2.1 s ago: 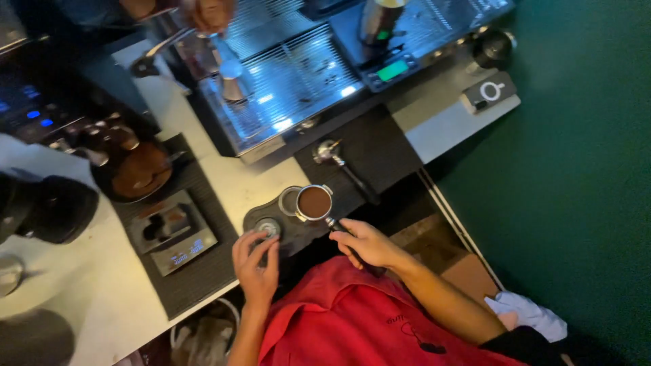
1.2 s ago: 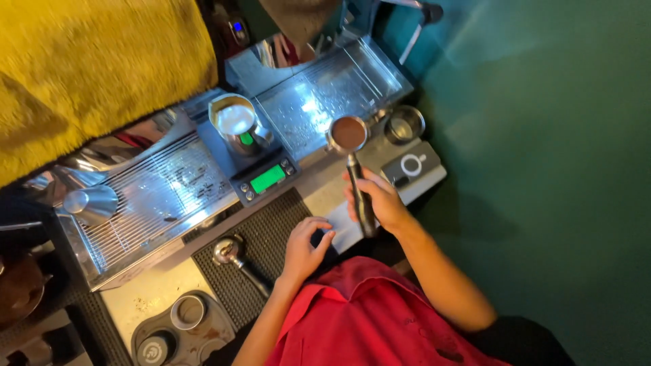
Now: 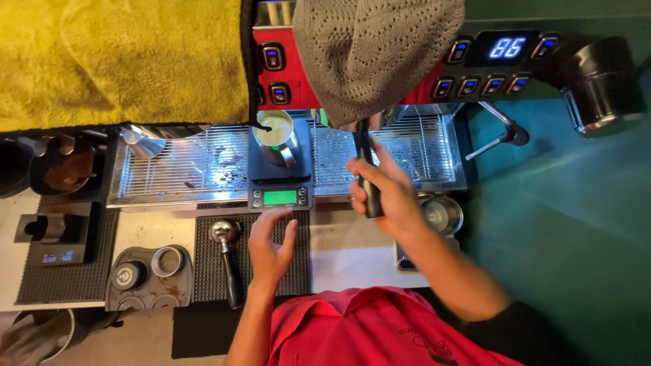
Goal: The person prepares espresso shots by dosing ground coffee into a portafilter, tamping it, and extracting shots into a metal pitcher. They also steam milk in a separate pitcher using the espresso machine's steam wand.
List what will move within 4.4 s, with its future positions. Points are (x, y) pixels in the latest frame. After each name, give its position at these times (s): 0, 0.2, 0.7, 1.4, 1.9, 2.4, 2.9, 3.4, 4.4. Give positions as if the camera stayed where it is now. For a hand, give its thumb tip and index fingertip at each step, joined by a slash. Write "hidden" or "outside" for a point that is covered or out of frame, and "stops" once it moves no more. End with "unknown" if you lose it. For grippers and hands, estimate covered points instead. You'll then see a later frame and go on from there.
portafilter with black handle: (363, 153) (377, 152) (384, 158) (384, 158) (384, 158) (384, 158) (384, 158) (384, 158) hidden
portafilter with black handle: (228, 256) (228, 256) (228, 256) (228, 256) (228, 256) (228, 256) (228, 256) (228, 256) (214, 258)
black scale with green display: (280, 175) (280, 175) (280, 175) (336, 174) stops
metal pitcher with green sticker: (276, 138) (276, 138) (276, 138) (337, 141) stops
metal dosing ring: (167, 261) (167, 261) (167, 261) (167, 261) (167, 261) (167, 261) (167, 261) (167, 261) (135, 263)
left hand: (292, 220)/(291, 211) (305, 219)/(303, 208) (253, 212)/(234, 182) (314, 210)/(301, 179) (313, 242)/(301, 218) (314, 241)/(303, 220) (318, 258)/(304, 235) (310, 281)/(304, 270) (150, 278)/(130, 245)
right hand: (360, 162)/(362, 137) (376, 162)/(376, 135) (324, 193)/(331, 173) (357, 189)/(369, 167) (455, 175)/(464, 151) (488, 218)/(493, 185) (338, 254)/(334, 251) (310, 258)/(308, 257) (214, 264)/(211, 268)

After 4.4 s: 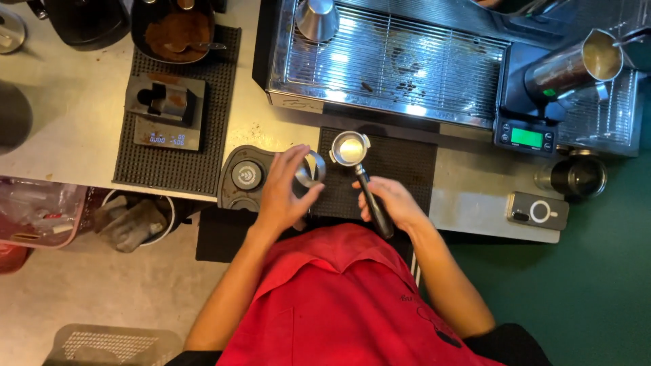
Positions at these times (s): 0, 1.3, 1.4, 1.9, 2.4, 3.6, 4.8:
portafilter with black handle: (363, 178) (159, 95) stops
metal dosing ring: (310, 169) (125, 87) stops
metal spoon: (201, 47) (201, 47) (201, 47) (201, 47) (196, 58) (207, 30) (171, 90)
left hand: (322, 188)/(310, 148) (147, 123)/(123, 61) (145, 129)/(116, 62) (106, 115)/(112, 116) (108, 112)/(110, 107) stops
right hand: (368, 184)/(359, 188) (167, 107)/(179, 94) (173, 115)/(174, 95) (178, 73)/(190, 62) (198, 62)/(206, 63) (213, 30)/(216, 33) (171, 86)/(178, 86)

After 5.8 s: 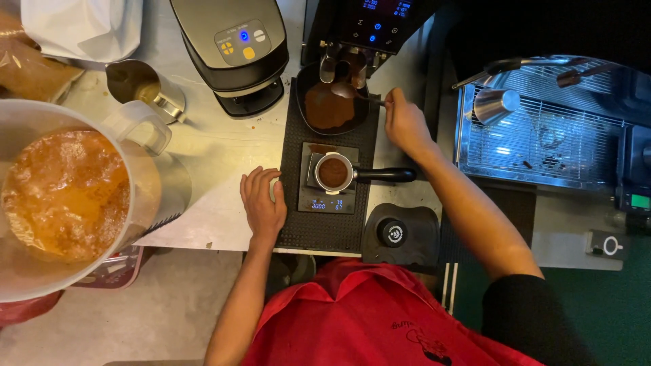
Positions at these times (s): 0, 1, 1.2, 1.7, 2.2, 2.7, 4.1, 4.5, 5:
portafilter with black handle: (360, 174) (360, 174) (360, 174) (360, 174) (360, 174) (360, 174) (360, 174) (360, 174) (381, 180)
metal dosing ring: (334, 172) (334, 172) (334, 172) (334, 172) (334, 172) (334, 172) (334, 172) (334, 172) (356, 169)
metal spoon: (358, 97) (372, 163) (375, 165) (351, 109) (349, 112) (357, 116) (386, 129) (356, 113) (342, 100)
right hand: (386, 104)/(387, 105) (405, 168)/(400, 168) (407, 182)/(405, 175) (368, 112)/(370, 112) (377, 114)/(378, 113) (383, 117)/(380, 117) (424, 138)/(421, 137) (383, 113)/(384, 106) (382, 170)/(396, 196)

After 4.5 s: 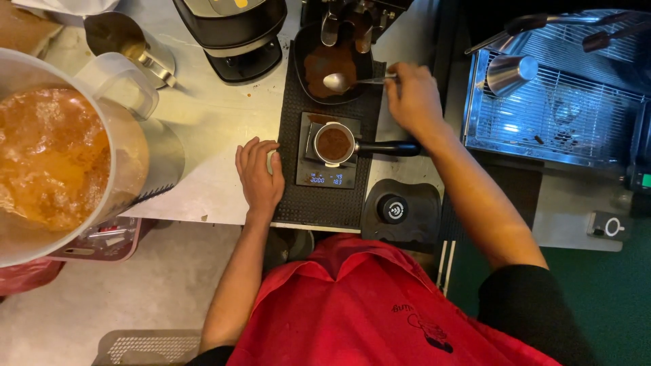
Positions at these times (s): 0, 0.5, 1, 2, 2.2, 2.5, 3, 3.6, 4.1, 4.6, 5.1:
portafilter with black handle: (361, 146) (381, 152) (422, 266) (421, 263) (422, 262) (423, 263) (423, 261) (425, 263) (423, 233) (282, 103) (261, 74)
metal dosing ring: (334, 143) (356, 142) (427, 243) (430, 206) stops
metal spoon: (358, 81) (339, 68) stops
round black coffee distributor: (393, 209) (393, 209) (393, 209) (393, 205) (416, 229) (432, 251) (420, 239) (402, 210) (399, 212) stops
left hand: (273, 154)/(278, 147) (271, 154)/(275, 147) (421, 253)/(424, 231) (391, 222)/(401, 198) (415, 253)/(431, 214) (433, 271)/(442, 239) (428, 261)/(434, 231) (411, 232)/(421, 204) (437, 263)/(406, 222) (306, 197)/(277, 172) (311, 196)/(275, 166)
right hand: (388, 82)/(388, 74) (384, 143)/(398, 172) (423, 276)/(412, 287) (422, 271)/(416, 282) (423, 271)/(417, 282) (425, 272)/(419, 283) (425, 271)/(419, 283) (428, 272)/(423, 283) (426, 248)/(419, 257) (281, 122)/(291, 134) (240, 77)/(256, 90)

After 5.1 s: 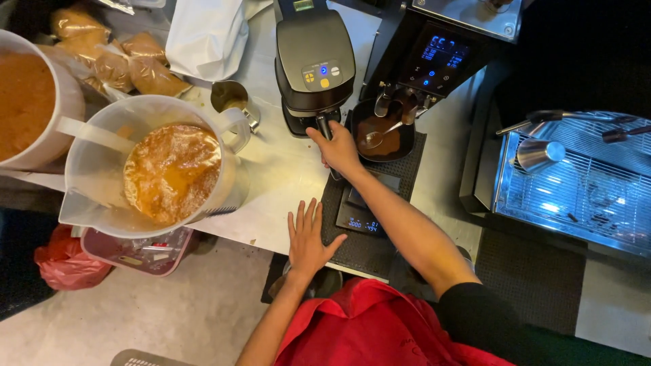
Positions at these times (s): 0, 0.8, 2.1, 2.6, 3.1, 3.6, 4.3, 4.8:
portafilter with black handle: (324, 128) (333, 137) (636, 178) (638, 178) outside outside outside outside
left hand: (347, 234)/(321, 203) (347, 236)/(323, 203) (516, 303)/(514, 301) (529, 298)/(527, 295) (532, 299)/(529, 297) (575, 285)/(597, 257) (606, 309)/(610, 284) (609, 312)/(605, 291)
right hand: (309, 129)/(318, 140) (322, 146)/(329, 144) outside outside/(634, 166) outside outside outside outside

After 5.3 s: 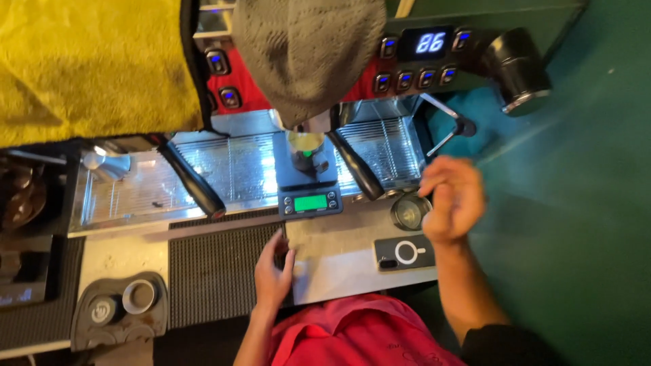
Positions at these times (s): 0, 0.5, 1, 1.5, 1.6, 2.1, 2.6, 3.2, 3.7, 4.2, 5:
portafilter with black handle: (350, 159) (350, 159) (350, 159) (350, 159) (350, 159) (350, 159) (350, 159) (350, 159) (353, 159) (259, 148) (316, 207)
black scale with green display: (307, 179) (306, 179) (228, 191) (178, 198) stops
metal pitcher with green sticker: (306, 148) (307, 146) (230, 151) (182, 164) (184, 164) (160, 169) stops
left hand: (291, 252)/(281, 231) (292, 211)/(274, 188) (223, 230)/(200, 205) (171, 239)/(147, 209) (174, 247)/(146, 218) (195, 268)/(191, 249) (207, 278)/(202, 257) (224, 281)/(215, 257) (303, 270)/(299, 244) (316, 259)/(310, 239) (289, 266)/(287, 255)
right hand: (443, 186)/(439, 164) (330, 184)/(336, 166) (252, 202)/(264, 176) (204, 213)/(221, 184) (218, 211)/(227, 196) (200, 157)/(226, 95) (229, 286)/(233, 256) (232, 287)/(239, 263) (356, 151)/(326, 161) (261, 142)/(266, 133) (331, 224)/(320, 218)

